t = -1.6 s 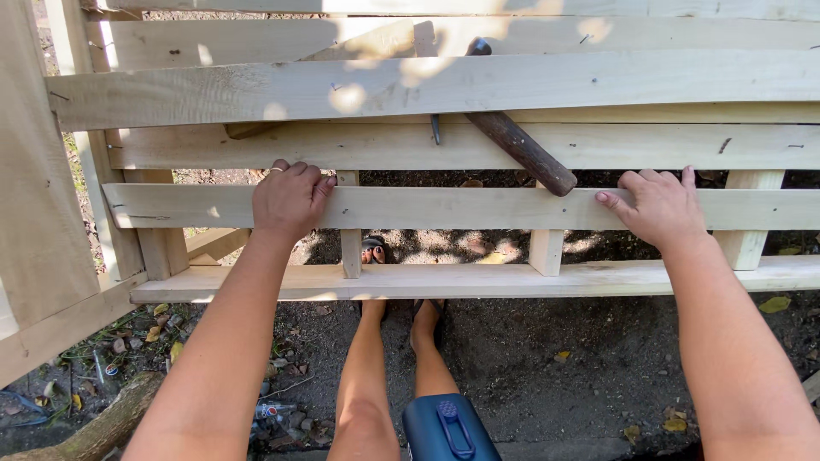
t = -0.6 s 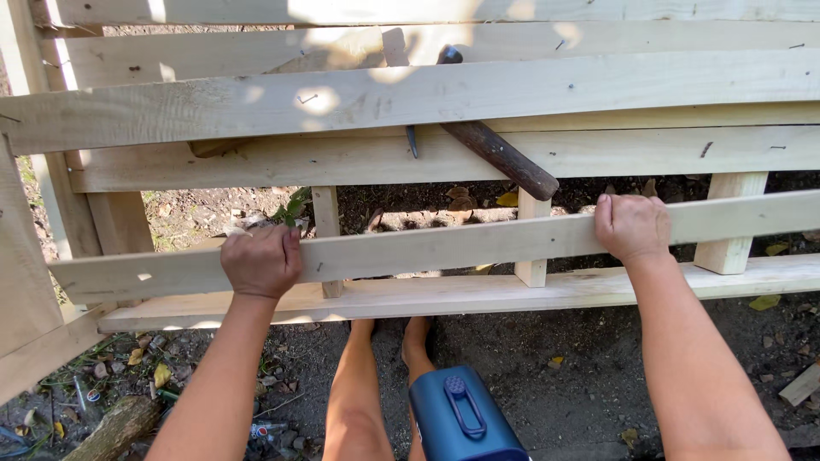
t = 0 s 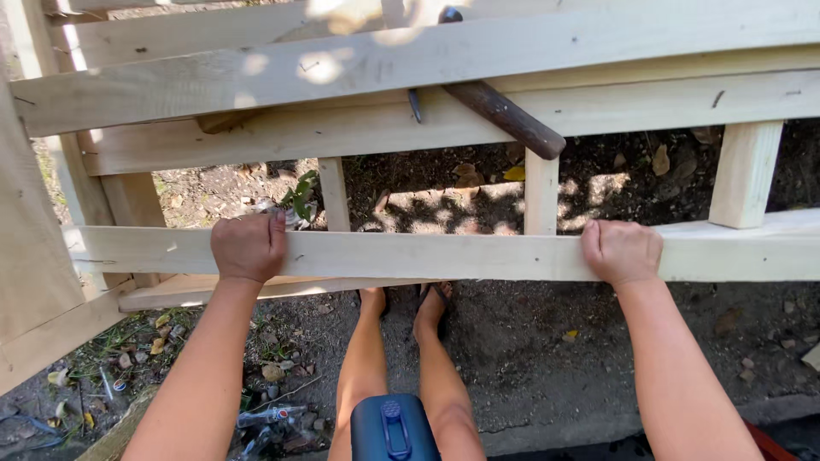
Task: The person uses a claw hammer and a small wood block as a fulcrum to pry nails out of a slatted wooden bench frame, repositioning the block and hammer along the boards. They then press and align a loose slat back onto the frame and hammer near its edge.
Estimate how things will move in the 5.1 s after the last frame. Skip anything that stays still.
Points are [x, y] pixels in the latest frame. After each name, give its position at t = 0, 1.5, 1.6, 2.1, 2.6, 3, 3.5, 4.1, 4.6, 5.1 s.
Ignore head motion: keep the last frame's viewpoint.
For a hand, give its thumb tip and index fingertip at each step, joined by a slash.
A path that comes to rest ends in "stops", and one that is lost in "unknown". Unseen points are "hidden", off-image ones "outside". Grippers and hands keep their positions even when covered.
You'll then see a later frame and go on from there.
long pale wooden slat: [461, 256] [474, 231] [473, 232] [479, 237] [485, 231] [481, 236] [484, 235] [480, 231] [491, 236] [497, 246]
left hand: [280, 211]/[270, 233] [309, 200]/[306, 224] [310, 199]/[306, 223] [351, 196]/[346, 220] [341, 200]/[332, 225] [334, 203]/[329, 227] [349, 235]/[328, 221] [347, 243]/[326, 212] [463, 219]/[442, 218] [464, 219]/[442, 218]
right hand: [593, 219]/[597, 234] [595, 173]/[605, 192] [599, 175]/[607, 194] [620, 188]/[622, 207] [620, 176]/[625, 194] [612, 181]/[616, 196] [458, 216]/[472, 184] [427, 246]/[442, 217] [579, 155]/[582, 166] [585, 182]/[586, 197]

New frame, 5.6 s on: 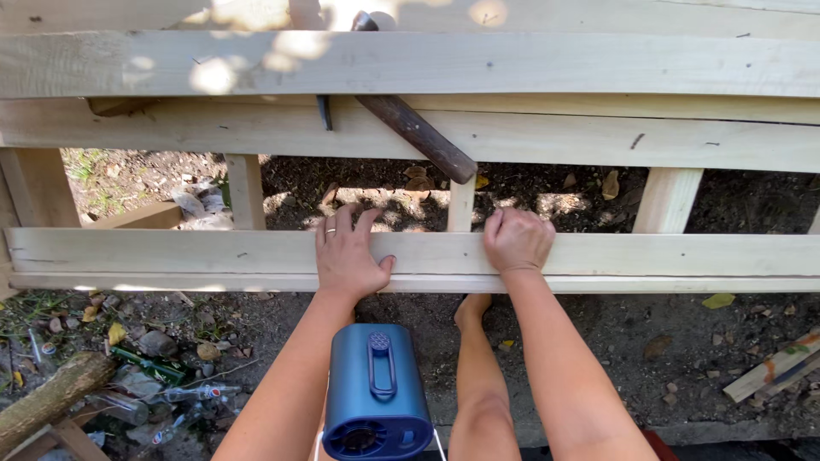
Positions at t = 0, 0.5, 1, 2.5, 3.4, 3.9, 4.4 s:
long pale wooden slat: [442, 252] [476, 239] [487, 239] [467, 224] stops
claw hammer with wooden handle: [400, 118] [400, 118] [400, 118] [387, 146] [640, 207] [762, 229] [770, 222]
left hand: [393, 258]/[378, 210] [604, 261]/[572, 219] [590, 277]/[557, 245] [385, 125]/[394, 151] [672, 255]/[651, 250] [621, 213]/[597, 212] [603, 232]/[582, 218]
right hand: [499, 213]/[500, 229] [674, 240]/[694, 209] [659, 263]/[677, 237] [504, 194]/[489, 195] [678, 190]/[616, 210] [757, 259]/[778, 239] [753, 247]/[760, 235]

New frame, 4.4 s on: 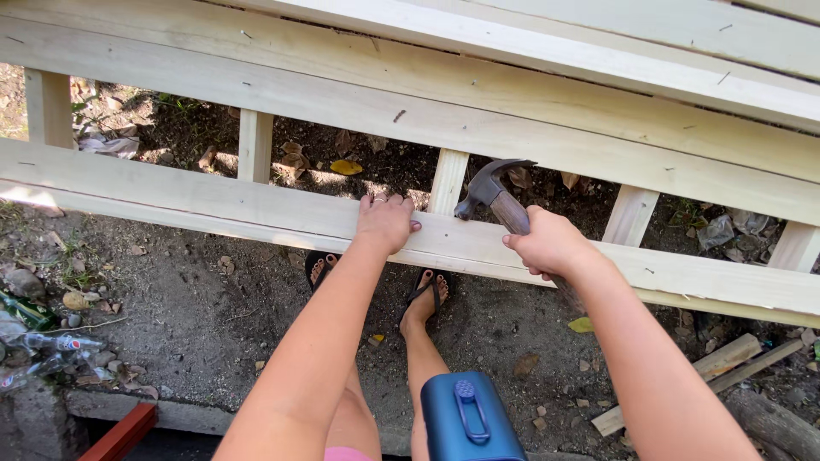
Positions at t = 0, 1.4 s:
claw hammer with wooden handle: [514, 218] [475, 268]
right hand: [502, 241]/[519, 234] [467, 279]/[474, 269]

